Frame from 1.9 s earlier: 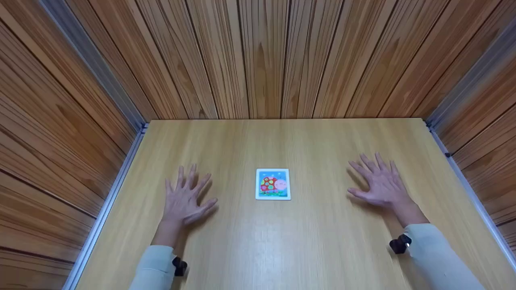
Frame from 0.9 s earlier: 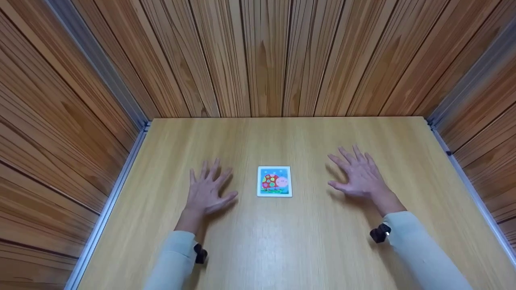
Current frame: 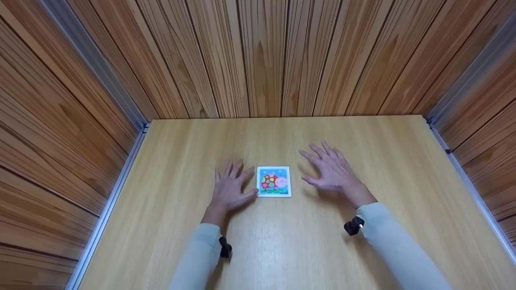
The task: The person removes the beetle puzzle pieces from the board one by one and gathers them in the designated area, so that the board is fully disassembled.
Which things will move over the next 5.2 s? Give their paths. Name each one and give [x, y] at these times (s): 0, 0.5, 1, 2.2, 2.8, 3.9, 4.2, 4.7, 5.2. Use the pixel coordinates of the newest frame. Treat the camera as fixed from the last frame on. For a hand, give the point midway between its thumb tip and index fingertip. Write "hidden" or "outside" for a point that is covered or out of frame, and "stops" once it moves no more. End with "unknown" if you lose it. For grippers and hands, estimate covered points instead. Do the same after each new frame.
right hand: [305, 165] [294, 162] [284, 161] [268, 173] [269, 178] stops

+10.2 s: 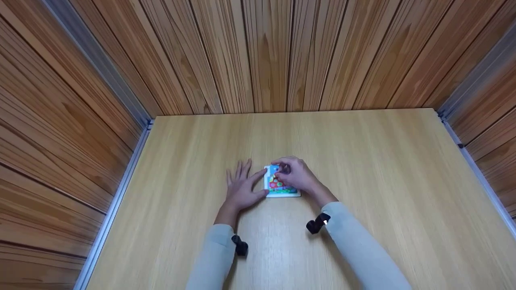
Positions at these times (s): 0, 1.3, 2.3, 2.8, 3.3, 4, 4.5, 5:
blue corner puzzle piece: [276, 169] [299, 156] [318, 154] [321, 158] stops
right hand: [278, 170] [302, 156] [321, 154] [324, 158] [323, 159] [323, 159] [321, 156] [308, 156]

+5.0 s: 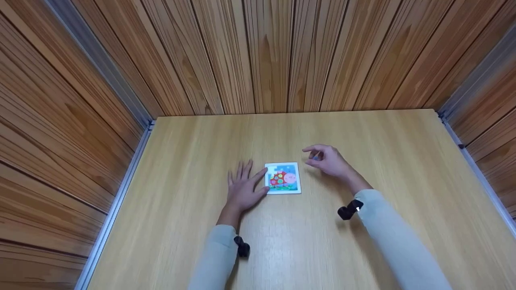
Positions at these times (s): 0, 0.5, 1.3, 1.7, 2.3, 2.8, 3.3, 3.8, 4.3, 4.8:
right hand: [309, 157] [293, 160] [282, 166] [280, 169] [279, 173] [279, 174] [279, 174] [280, 172] [282, 170] [283, 170]

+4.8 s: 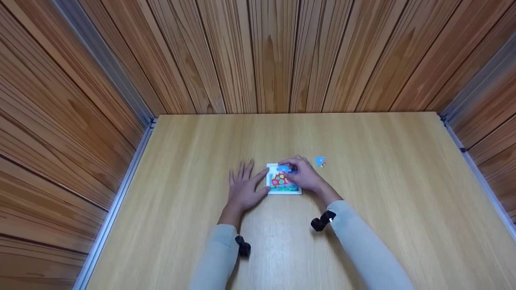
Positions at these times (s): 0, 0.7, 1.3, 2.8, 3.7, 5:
blue and red edge puzzle piece: [284, 168] [283, 168] [285, 166] [316, 153] [333, 156] [334, 160]
right hand: [285, 170] [287, 171] [287, 168] [319, 154] [337, 158] [338, 161]

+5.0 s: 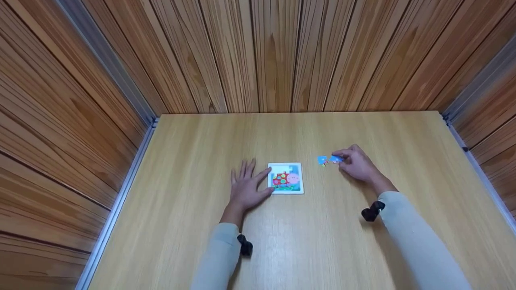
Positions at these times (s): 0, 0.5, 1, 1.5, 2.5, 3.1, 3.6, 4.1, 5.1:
right hand: [340, 160] [340, 160] [339, 160] [329, 158] [305, 166] [294, 171] [288, 175] [288, 181] [290, 186]

